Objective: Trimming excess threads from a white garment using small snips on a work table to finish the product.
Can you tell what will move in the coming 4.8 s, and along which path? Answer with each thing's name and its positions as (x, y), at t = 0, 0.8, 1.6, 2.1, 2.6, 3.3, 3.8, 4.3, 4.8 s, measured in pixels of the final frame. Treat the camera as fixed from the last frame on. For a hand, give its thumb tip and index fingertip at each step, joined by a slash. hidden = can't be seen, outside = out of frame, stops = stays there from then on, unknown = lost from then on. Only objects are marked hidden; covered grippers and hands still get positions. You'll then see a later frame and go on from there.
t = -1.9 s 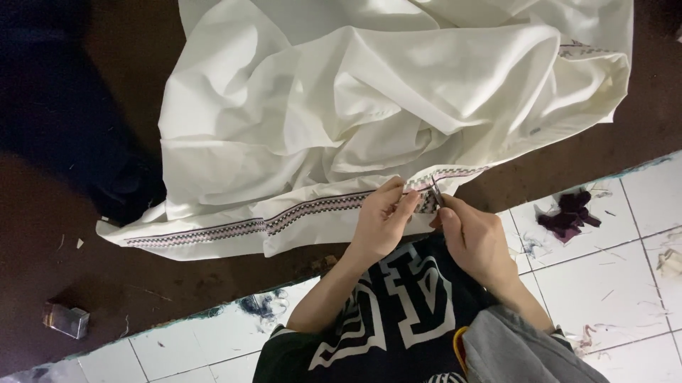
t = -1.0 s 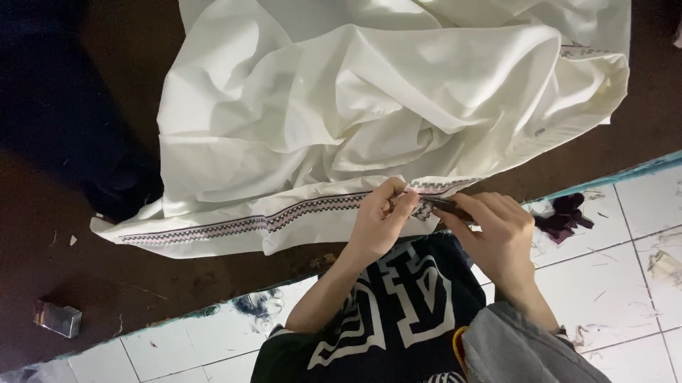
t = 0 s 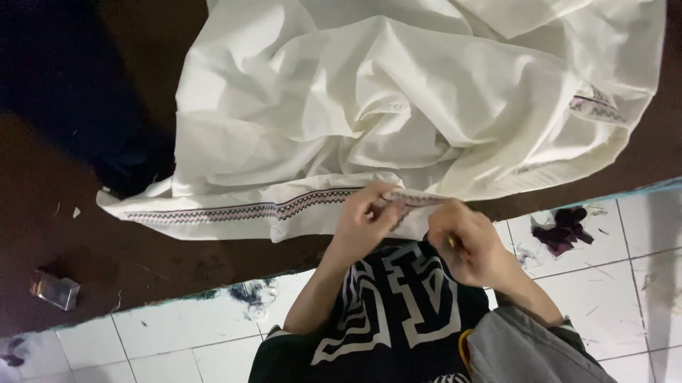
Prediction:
white garment with embroidered trim: (394, 112) (393, 117) (399, 136) (385, 142) (377, 147) (386, 139) (378, 129) stops
small thread snips: (452, 240) (443, 218) (533, 206) (517, 217) (533, 191) (528, 190) (508, 195) (540, 169) hidden
left hand: (404, 204)/(408, 197) (401, 205)/(402, 218) (338, 281)/(336, 283) (297, 311)/(292, 303) (331, 326)/(344, 288) (333, 252)/(338, 255) (315, 197)/(313, 180) (204, 225)/(210, 227) (170, 249)/(150, 235)
right hand: (436, 239)/(430, 240) (431, 218)/(442, 208) (501, 208)/(533, 173) (496, 218)/(496, 204) (511, 187)/(509, 183) (503, 186)/(502, 180) (486, 198)/(483, 182) (518, 166)/(517, 161) (576, 208)/(577, 162)

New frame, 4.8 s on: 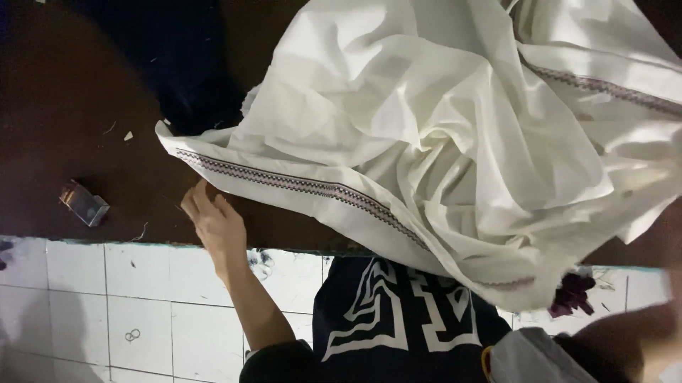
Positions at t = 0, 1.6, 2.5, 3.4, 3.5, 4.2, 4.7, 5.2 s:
white garment with embroidered trim: (448, 144) hidden (465, 100) (476, 102) (468, 101) (469, 98) (469, 94) (463, 99)
small thread snips: hidden hidden (573, 211) (628, 195) (666, 197) (615, 212) (643, 210) (639, 199)
left hand: (219, 201)/(206, 183) (292, 171)/(283, 155) (462, 178)/(453, 168) (513, 208)/(517, 206) (541, 201)/(552, 197) (576, 177)/(565, 179) (554, 171)/(551, 167) (550, 176)/(548, 174)

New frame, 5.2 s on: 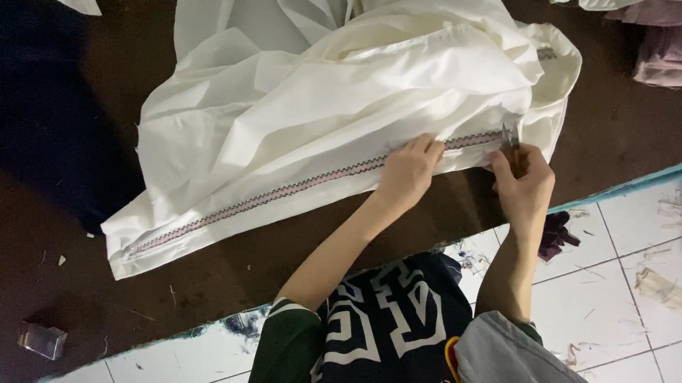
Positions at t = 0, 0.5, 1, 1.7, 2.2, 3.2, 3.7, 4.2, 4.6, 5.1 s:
white garment with embroidered trim: (341, 117) (341, 116) (343, 117) (341, 118) (313, 129) (281, 144) (317, 121) (323, 109) (334, 123) (310, 135)
small thread snips: (513, 152) (483, 173) (471, 182) (476, 174) (472, 159) (434, 183) (438, 181) (418, 182) (381, 222) (364, 201)
left hand: (438, 158)/(437, 156) (433, 152)/(432, 149) (436, 149)/(434, 149) (433, 151)/(430, 149) (252, 333)/(263, 329) (123, 260)/(100, 251) (74, 187)/(78, 185) (140, 263)/(116, 275) (90, 338)/(74, 341) (157, 217)/(132, 196)
right hand: (499, 154)/(508, 151) (466, 177)/(481, 170) (453, 189)/(467, 180) (462, 181)/(470, 179) (459, 169)/(469, 170) (422, 186)/(425, 167) (424, 185)/(429, 169) (408, 200)/(406, 170) (388, 223)/(372, 220) (352, 221)/(350, 223)

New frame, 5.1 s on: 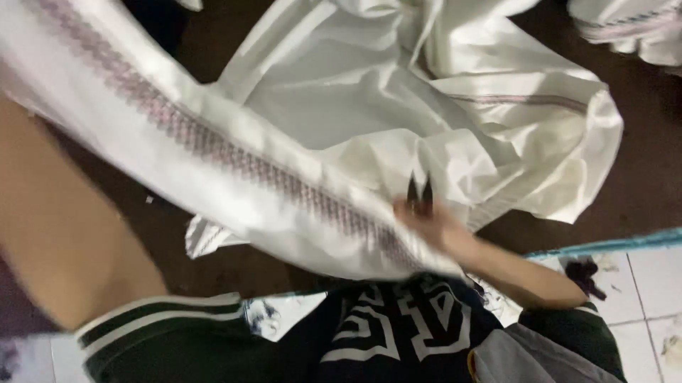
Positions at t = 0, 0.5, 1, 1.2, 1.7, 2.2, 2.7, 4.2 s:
white garment with embroidered trim: (373, 138) (387, 111) (375, 118) (374, 117) (373, 118) (380, 126) (365, 120) (363, 129)
small thread snips: (420, 202) (663, 165) (600, 145) (581, 144) (454, 183) (416, 154) hidden (635, 110)
left hand: (224, 190)/(210, 167) (415, 267)/(389, 267) (372, 230)/(366, 230) (396, 173)/(388, 158) (368, 158)/(366, 158) (321, 264)/(323, 262) (412, 237)/(402, 233) (305, 226)/(289, 203)
right hand: (405, 219)/(402, 221) (636, 154)/(634, 144) (576, 149)/(589, 142) (553, 148)/(570, 122) (435, 191)/(431, 180) (406, 161)/(405, 150) (517, 249)/(510, 248) (622, 115)/(640, 111)

